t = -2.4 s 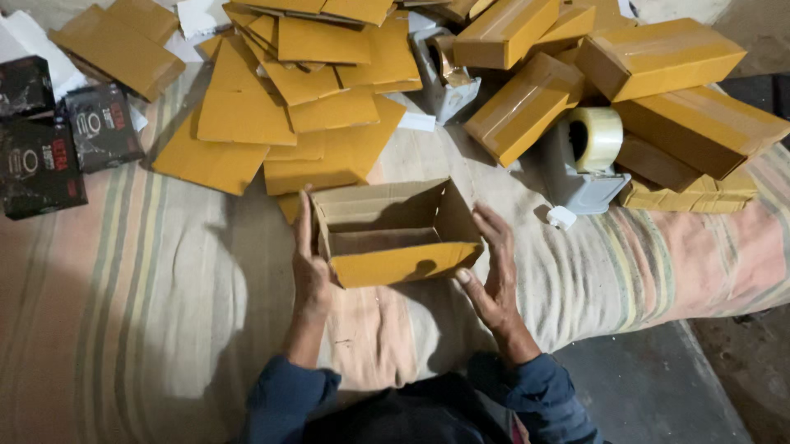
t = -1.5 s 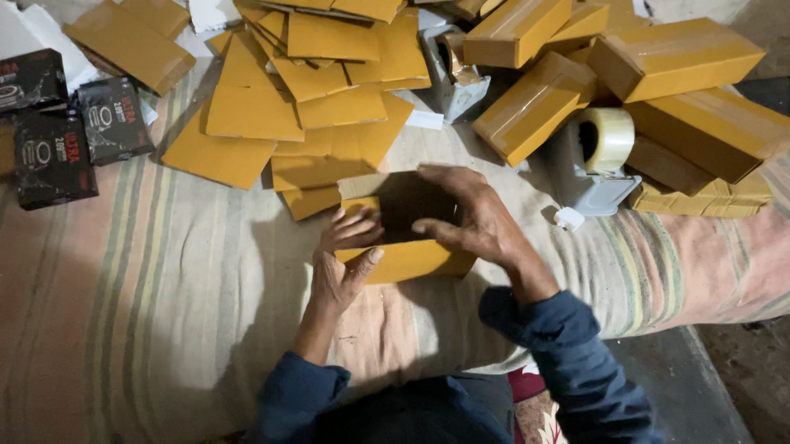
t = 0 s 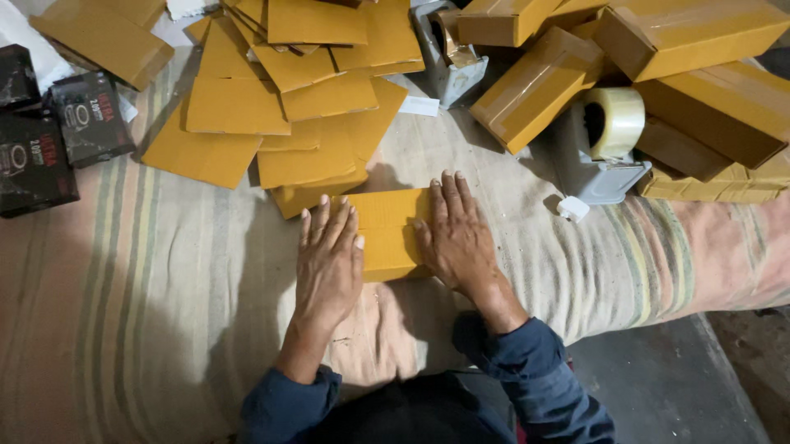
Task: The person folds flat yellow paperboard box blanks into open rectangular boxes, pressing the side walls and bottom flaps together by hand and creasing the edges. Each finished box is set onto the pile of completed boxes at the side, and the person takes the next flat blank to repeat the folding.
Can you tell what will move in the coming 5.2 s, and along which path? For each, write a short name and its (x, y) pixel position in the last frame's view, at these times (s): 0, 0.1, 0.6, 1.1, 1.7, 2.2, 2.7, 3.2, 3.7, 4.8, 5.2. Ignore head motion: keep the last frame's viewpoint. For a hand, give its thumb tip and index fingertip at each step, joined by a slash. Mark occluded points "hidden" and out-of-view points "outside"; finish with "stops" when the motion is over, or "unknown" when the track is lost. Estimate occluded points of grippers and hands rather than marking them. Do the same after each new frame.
left hand: (360, 239)/(350, 207) (382, 232)/(364, 200) (356, 201)/(338, 174) (394, 202)/(381, 176) (371, 210)/(365, 193) (393, 285)/(383, 216) (357, 240)/(368, 220) (353, 229)/(336, 217) (342, 265)/(309, 205) (363, 268)/(364, 241) (364, 285)/(341, 225)
right hand: (418, 220)/(438, 179) (420, 222)/(438, 183) (429, 222)/(440, 183) (434, 223)/(442, 183) (399, 205)/(403, 192) (402, 248)/(400, 200) (446, 242)/(450, 209) (441, 227)/(450, 206) (454, 228)/(444, 197) (444, 203)/(453, 183) (458, 234)/(452, 225)

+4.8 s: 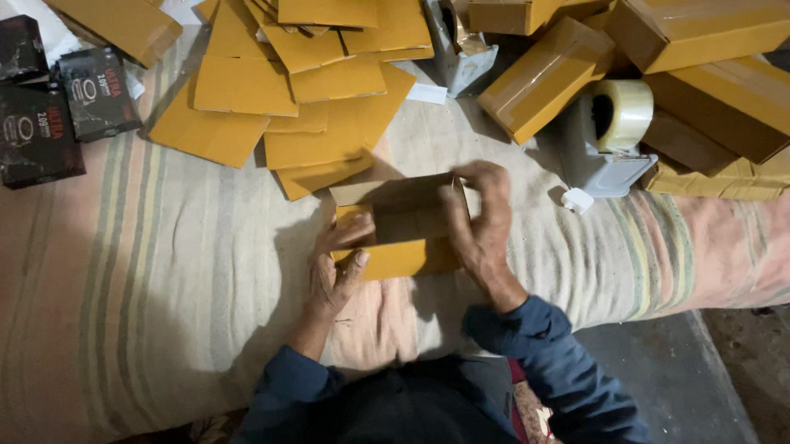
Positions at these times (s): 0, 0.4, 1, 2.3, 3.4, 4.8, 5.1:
yellow paperboard box: (397, 228) (395, 227) (401, 231) (404, 232) (393, 241) (404, 245) (397, 246)
left hand: (366, 252)/(368, 227) (366, 269)/(345, 210) (348, 260)/(342, 208) (385, 247)/(379, 228) (367, 234)/(357, 216) (355, 230)/(344, 207) (409, 224)/(392, 195)
right hand: (449, 190)/(459, 171) (461, 221)/(456, 213) (466, 218)/(466, 206) (478, 224)/(472, 201) (435, 212)/(478, 170) (362, 232)/(367, 189) (426, 212)/(449, 179)

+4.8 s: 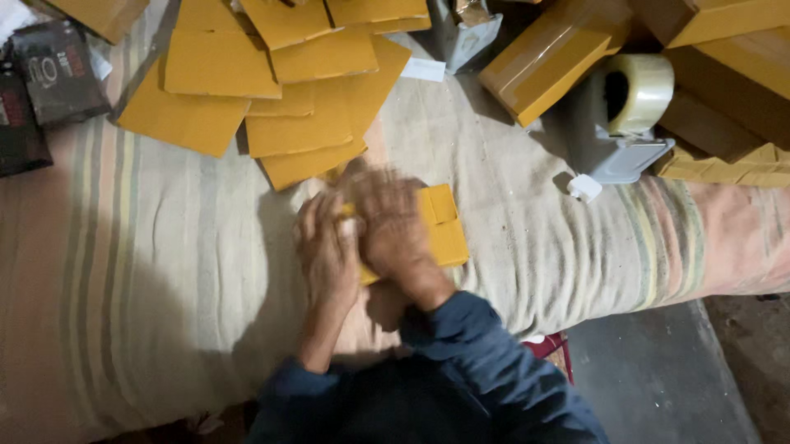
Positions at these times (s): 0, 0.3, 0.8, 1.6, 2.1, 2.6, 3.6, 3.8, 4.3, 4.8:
yellow paperboard box: (400, 234) (393, 235) (392, 237) (392, 217) stops
left hand: (348, 222)/(336, 196) (405, 211)/(387, 181) (346, 207)/(323, 181) (385, 191)/(364, 171) (372, 191)/(355, 182) (387, 186)/(368, 171) (364, 196)/(349, 166) (382, 200)/(377, 168) (371, 180)/(364, 178) (380, 263)/(371, 199)
right hand: (356, 220)/(361, 175) (423, 199)/(447, 163) (420, 197)/(440, 162) (397, 193)/(413, 164) (426, 186)/(441, 171) (400, 193)/(418, 166) (415, 195)/(430, 163) (398, 194)/(411, 163) (417, 176)/(430, 172) (385, 240)/(384, 190)

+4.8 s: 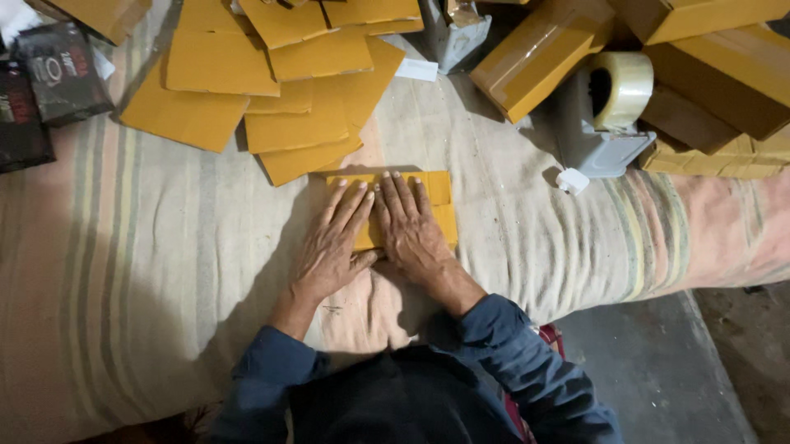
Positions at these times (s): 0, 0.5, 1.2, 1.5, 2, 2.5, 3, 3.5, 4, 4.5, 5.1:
yellow paperboard box: (390, 212) (390, 212) (389, 210) (390, 211) (392, 212) (391, 213) (391, 213) (392, 213) (395, 231) (388, 185) (396, 204)
left hand: (375, 257)/(367, 194) (370, 244)/(379, 192) (378, 209)/(362, 175) (358, 200)/(331, 170) (369, 198)/(343, 168) (363, 184)/(346, 171) (368, 179)/(355, 174) (364, 197)/(323, 184) (363, 218)/(337, 192) (353, 197)/(339, 163) (381, 184)/(360, 172)
right hand: (381, 236)/(380, 187) (395, 233)/(400, 181) (401, 203)/(417, 164) (415, 195)/(438, 160) (426, 191)/(447, 157) (416, 184)/(431, 163) (416, 184)/(425, 161) (424, 185)/(451, 164) (428, 232)/(445, 185) (442, 217)/(437, 164) (390, 184)/(419, 154)

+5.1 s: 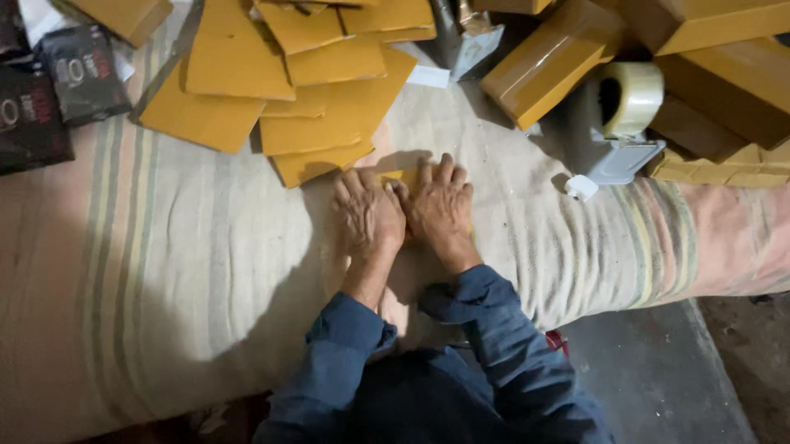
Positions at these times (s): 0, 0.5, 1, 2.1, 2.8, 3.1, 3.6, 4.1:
left hand: (391, 187)/(370, 176) (386, 190)/(371, 171) (392, 181)/(382, 184) (378, 219)/(370, 185) (393, 192)/(378, 164) (356, 196)/(340, 167) (362, 196)/(350, 167) (383, 177)/(372, 175)
right hand: (399, 187)/(428, 159) (427, 181)/(434, 171) (406, 176)/(421, 166) (424, 204)/(437, 171) (401, 195)/(414, 161) (444, 186)/(457, 151) (432, 188)/(446, 155) (408, 174)/(420, 175)

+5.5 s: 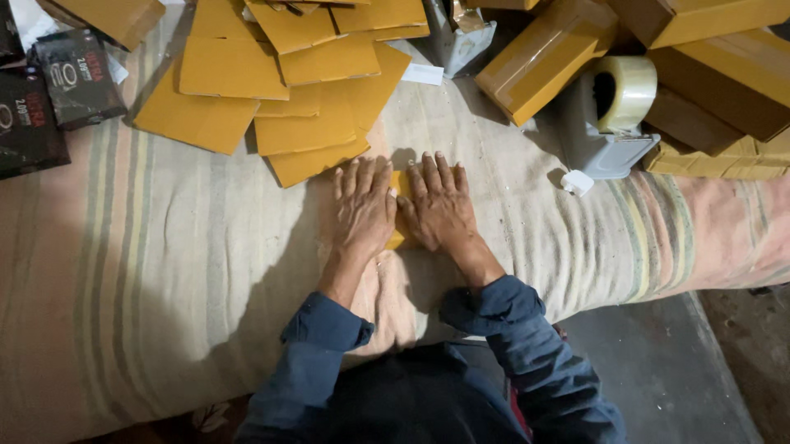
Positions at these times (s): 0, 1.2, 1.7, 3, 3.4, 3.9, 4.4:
yellow paperboard box: (401, 210) (399, 212) (399, 210) (447, 177) (109, 413) hidden hidden
flat yellow box blank: (197, 106) (197, 106) (197, 106) (37, 108) (43, 82) (408, 225) (406, 215)
left hand: (395, 190)/(387, 157) (382, 195)/(374, 172) (383, 194)/(373, 173) (18, 146)/(54, 137) (178, 282)/(178, 239) (310, 247)/(318, 256) (337, 214)/(323, 210)
right hand: (402, 199)/(414, 163) (414, 187)/(418, 168) (415, 185)/(453, 155) (499, 194)/(496, 181) (266, 257)/(214, 256) (467, 294)/(457, 297) (482, 193)/(506, 180)

